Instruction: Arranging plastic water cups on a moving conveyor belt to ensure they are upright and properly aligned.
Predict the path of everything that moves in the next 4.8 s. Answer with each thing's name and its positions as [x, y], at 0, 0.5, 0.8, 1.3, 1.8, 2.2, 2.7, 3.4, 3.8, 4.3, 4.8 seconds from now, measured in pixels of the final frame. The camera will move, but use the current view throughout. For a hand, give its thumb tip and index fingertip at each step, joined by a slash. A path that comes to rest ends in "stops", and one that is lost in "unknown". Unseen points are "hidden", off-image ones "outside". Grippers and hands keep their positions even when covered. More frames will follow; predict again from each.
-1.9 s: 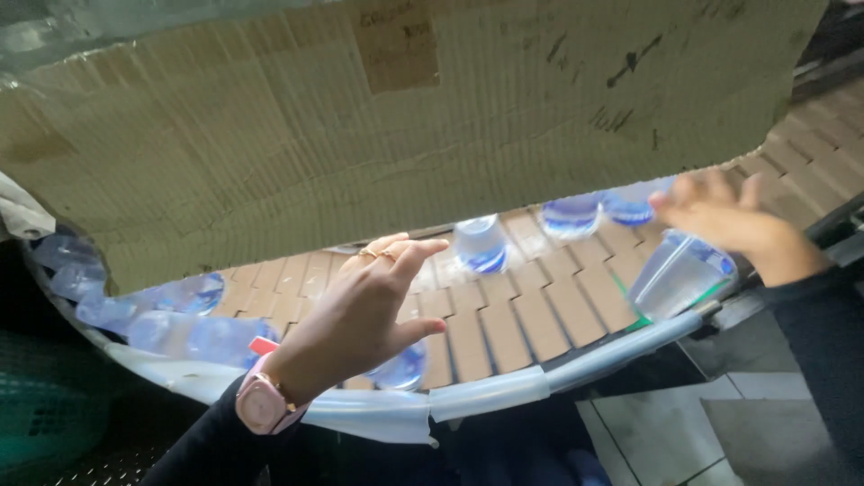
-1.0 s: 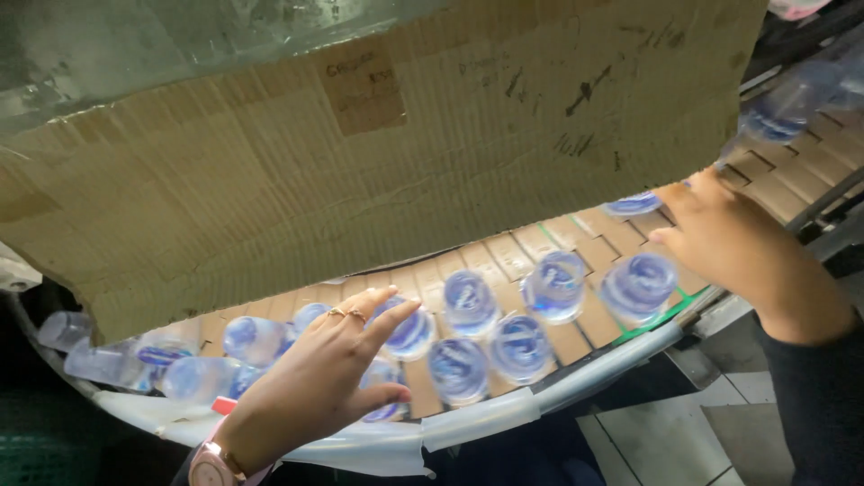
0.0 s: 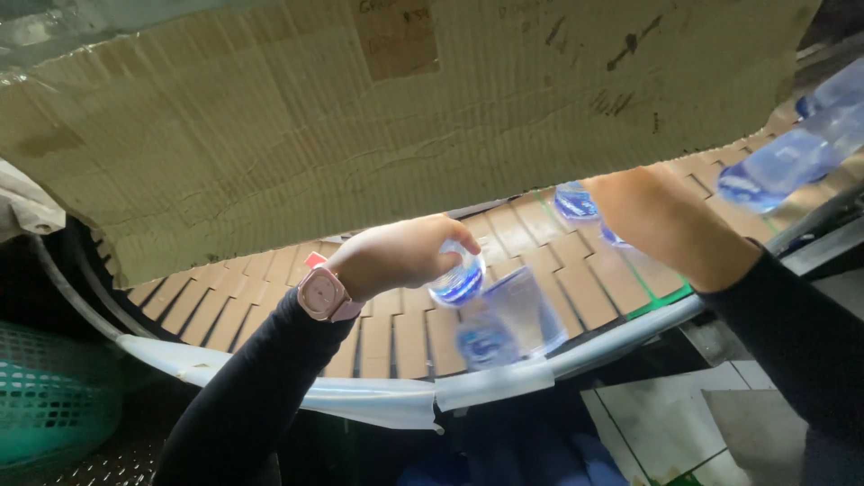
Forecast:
clear plastic water cup: hidden [441, 230] [494, 218] [612, 191] hidden hidden hidden hidden hidden hidden hidden
clear plastic water cup: hidden [521, 262] [508, 256] [511, 221] hidden hidden hidden hidden hidden hidden hidden
clear plastic water cup: hidden hidden hidden [191, 333] [535, 216] [690, 161] hidden hidden hidden hidden hidden
clear plastic water cup: hidden hidden hidden [122, 327] [502, 276] [617, 186] hidden hidden hidden hidden hidden
clear plastic water cup: hidden hidden hidden hidden hidden hidden hidden [400, 258] [612, 189] hidden hidden
clear plastic water cup: hidden hidden hidden hidden hidden hidden hidden [365, 331] [487, 331] [541, 241] [644, 177]
clear plastic water cup: hidden hidden hidden hidden hidden hidden hidden hidden [374, 293] [400, 272] [523, 213]
left hand: [460, 262]/[471, 243] [441, 294]/[453, 245] [427, 234]/[446, 234] [319, 333]/[359, 316] [452, 278]/[495, 246] [471, 320]/[480, 236] [452, 379]/[470, 278] [407, 272]/[397, 237] [471, 352]/[473, 293] [375, 290]/[406, 247] [334, 362]/[350, 279]
right hand: [605, 229]/[559, 199] [545, 311]/[516, 223] [523, 269]/[506, 212] [491, 332]/[454, 272] [545, 240]/[500, 208] [592, 273]/[583, 243] [669, 233]/[675, 177] [561, 281]/[535, 206] [520, 359]/[477, 291] [528, 269]/[518, 248] [502, 326]/[472, 265]

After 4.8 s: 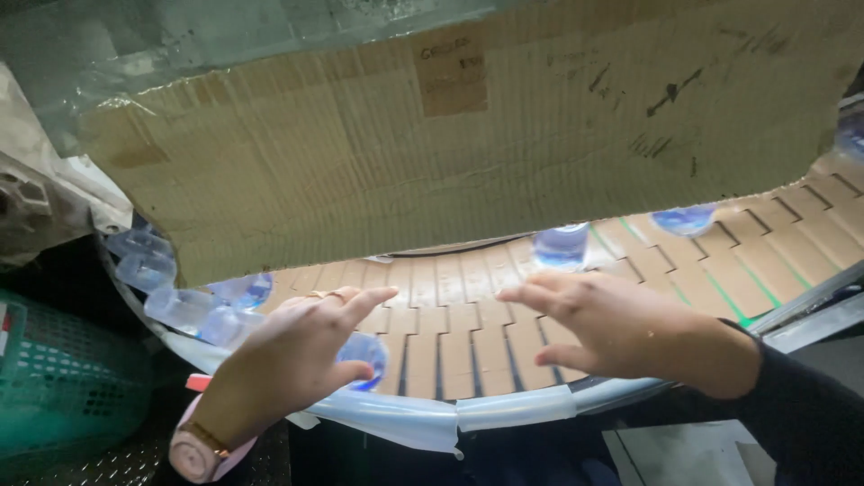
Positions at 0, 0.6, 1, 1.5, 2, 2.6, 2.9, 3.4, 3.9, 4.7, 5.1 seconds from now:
clear plastic water cup: [359, 360] [599, 250] hidden hidden hidden hidden hidden hidden hidden hidden hidden
clear plastic water cup: hidden [564, 269] [659, 253] hidden hidden hidden hidden hidden hidden hidden hidden
clear plastic water cup: hidden hidden hidden [535, 311] [760, 244] hidden hidden hidden hidden hidden hidden
clear plastic water cup: hidden hidden hidden hidden hidden [531, 286] [581, 256] [802, 196] hidden hidden hidden
clear plastic water cup: hidden hidden hidden hidden hidden [501, 348] [506, 300] [624, 239] [624, 239] hidden hidden
clear plastic water cup: hidden hidden hidden hidden hidden hidden hidden [393, 361] [611, 246] hidden hidden
clear plastic water cup: hidden hidden hidden hidden hidden hidden hidden [336, 350] [539, 276] hidden hidden
left hand: [370, 373]/[390, 294] [567, 288]/[538, 275] [505, 313]/[492, 242] [505, 322]/[521, 271] [529, 367]/[543, 308] [480, 356]/[483, 319] [469, 282]/[485, 282] [357, 373]/[393, 305] [524, 305]/[549, 239] [462, 384]/[481, 315] [492, 277]/[471, 294]
right hand: [533, 352]/[507, 290] [576, 259]/[562, 244] [577, 358]/[536, 290] [554, 274]/[537, 280] [621, 317]/[597, 264] [569, 305]/[526, 268] [601, 249]/[572, 236] [547, 382]/[499, 325] [632, 248]/[588, 231] [627, 388]/[589, 317] [604, 259]/[580, 237]

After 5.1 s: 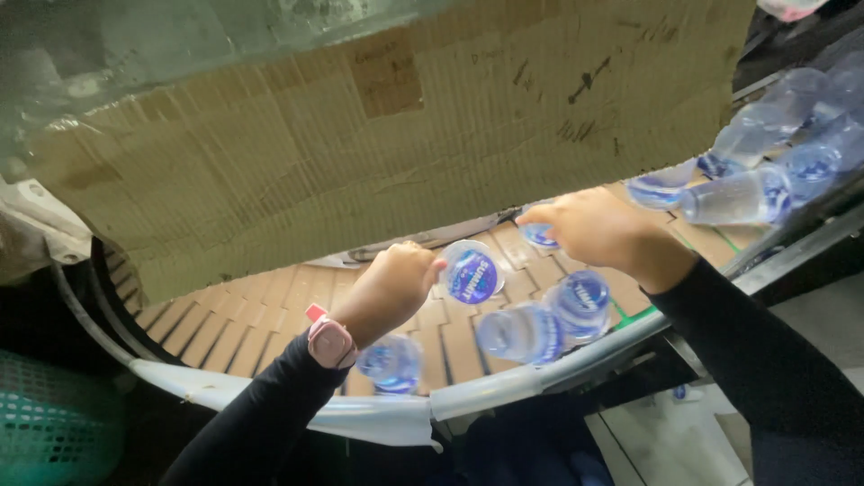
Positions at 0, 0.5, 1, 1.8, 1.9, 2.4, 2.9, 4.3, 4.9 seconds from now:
clear plastic water cup: [470, 273] [550, 217] hidden hidden hidden hidden hidden hidden hidden
clear plastic water cup: [391, 363] [502, 334] [482, 248] hidden hidden hidden hidden hidden hidden
clear plastic water cup: hidden hidden hidden [374, 308] [417, 281] hidden hidden hidden hidden
clear plastic water cup: hidden hidden hidden [454, 269] [490, 252] hidden hidden hidden hidden
clear plastic water cup: hidden hidden hidden hidden hidden [492, 262] [582, 213] hidden hidden
clear plastic water cup: hidden hidden hidden hidden hidden [543, 266] [646, 194] hidden hidden
clear plastic water cup: hidden hidden hidden hidden hidden hidden hidden [400, 281] [547, 216]
clear plastic water cup: hidden hidden hidden hidden hidden hidden hidden [501, 292] [598, 201]
left hand: [446, 268]/[429, 286] [497, 354]/[499, 291] [388, 322]/[383, 247] [352, 300]/[381, 274] [399, 290]/[429, 240] [485, 283]/[506, 266] [448, 369]/[469, 287] [372, 290]/[403, 280] [243, 375]/[277, 304]
right hand: [548, 241]/[524, 222] [503, 300]/[474, 273] [490, 314]/[469, 262] [461, 277]/[425, 269] [496, 258]/[463, 244] [559, 269]/[521, 253] [542, 345]/[482, 294] [518, 292]/[486, 259] [424, 365]/[374, 353]

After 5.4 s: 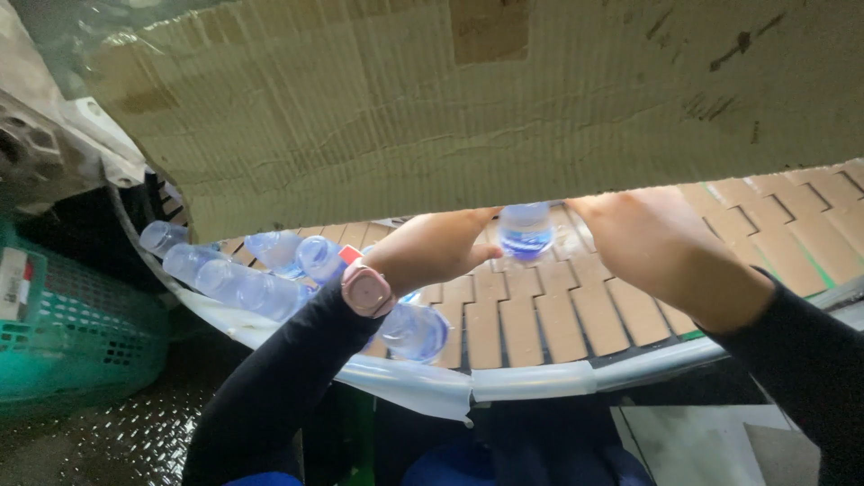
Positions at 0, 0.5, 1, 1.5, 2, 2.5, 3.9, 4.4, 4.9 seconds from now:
clear plastic water cup: [525, 229] [667, 189] hidden hidden hidden hidden hidden hidden hidden
clear plastic water cup: hidden hidden [504, 256] [638, 224] hidden hidden hidden hidden hidden
clear plastic water cup: hidden hidden hidden [478, 261] [551, 249] [623, 202] hidden hidden hidden
left hand: [494, 255]/[509, 206] [440, 303]/[464, 240] [459, 277]/[486, 284] [477, 260]/[508, 238] [538, 355]/[533, 310] [456, 356]/[463, 306] [479, 306]/[498, 238] [501, 325]/[532, 268] [514, 318]/[499, 249]
right hand: [601, 227]/[560, 206] [687, 200]/[672, 197] [616, 223]/[600, 228] [630, 233]/[668, 222] [632, 322]/[597, 279] [567, 243]/[540, 224] [660, 303]/[634, 242] [621, 238]/[582, 230] [605, 299]/[590, 221]

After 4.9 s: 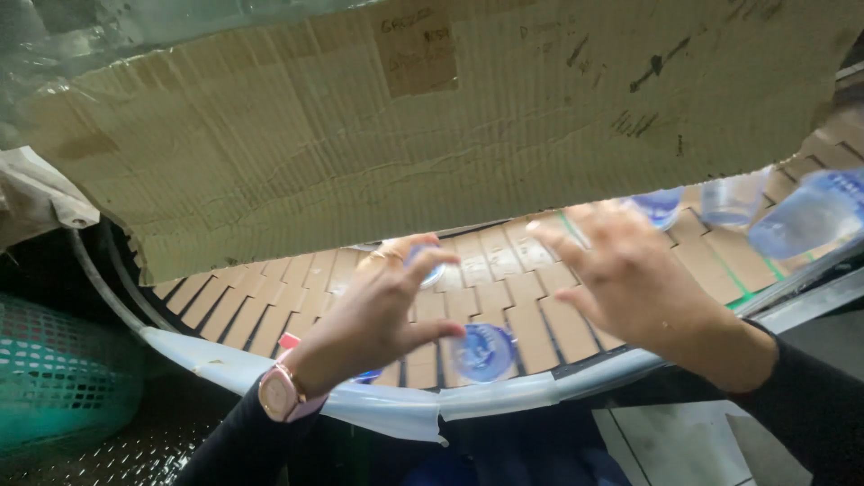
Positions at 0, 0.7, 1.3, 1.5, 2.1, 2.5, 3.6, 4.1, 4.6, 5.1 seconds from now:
clear plastic water cup: [425, 263] [674, 205] hidden hidden hidden hidden hidden hidden hidden hidden
clear plastic water cup: hidden hidden hidden [329, 354] [502, 243] hidden hidden hidden hidden hidden
clear plastic water cup: hidden hidden hidden hidden [339, 363] [461, 341] hidden hidden hidden hidden
clear plastic water cup: hidden hidden hidden hidden hidden hidden hidden [515, 320] [509, 244] [717, 188]
left hand: [464, 338]/[448, 269] [431, 337]/[430, 251] [257, 369]/[264, 300] [303, 363]/[332, 311] [292, 336]/[299, 262] [362, 329]/[373, 290] [566, 378]/[558, 289] [480, 332]/[502, 274] [386, 319]/[427, 276] [447, 276]/[480, 230]
right hand: [556, 309]/[533, 236] [553, 314]/[534, 259] [418, 390]/[371, 352] [401, 388]/[353, 372] [461, 380]/[411, 340] [481, 324]/[425, 316] [711, 228]/[699, 215] [590, 261]/[576, 207] [544, 282]/[525, 258] [543, 236]/[534, 241]

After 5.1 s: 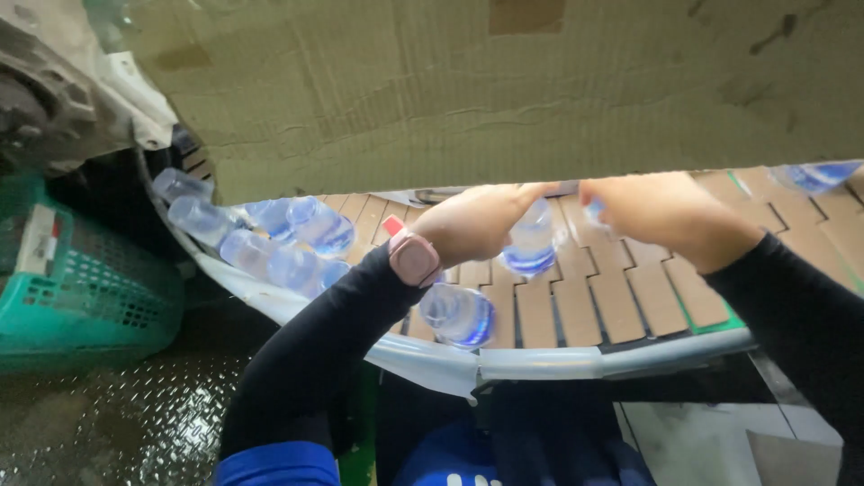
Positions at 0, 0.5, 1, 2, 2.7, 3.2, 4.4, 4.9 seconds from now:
clear plastic water cup: [529, 240] [744, 190] hidden hidden hidden hidden hidden hidden
clear plastic water cup: hidden hidden hidden [543, 274] [687, 213] hidden hidden hidden
clear plastic water cup: hidden hidden hidden [609, 258] [748, 194] hidden hidden hidden
clear plastic water cup: hidden hidden hidden hidden hidden hidden [346, 273] [543, 268]
left hand: [503, 237]/[543, 196] [552, 335]/[582, 261] [539, 325]/[556, 284] [540, 310]/[555, 249] [372, 301]/[409, 225] [447, 237]/[481, 241] [498, 335]/[523, 258] [532, 284]/[549, 243]
right hand: [607, 211]/[594, 216] [746, 211]/[767, 190] [728, 252]/[742, 189] [627, 286]/[611, 231] [566, 332]/[534, 280] [589, 257]/[554, 260] [664, 213]/[688, 196] [709, 271]/[704, 241]

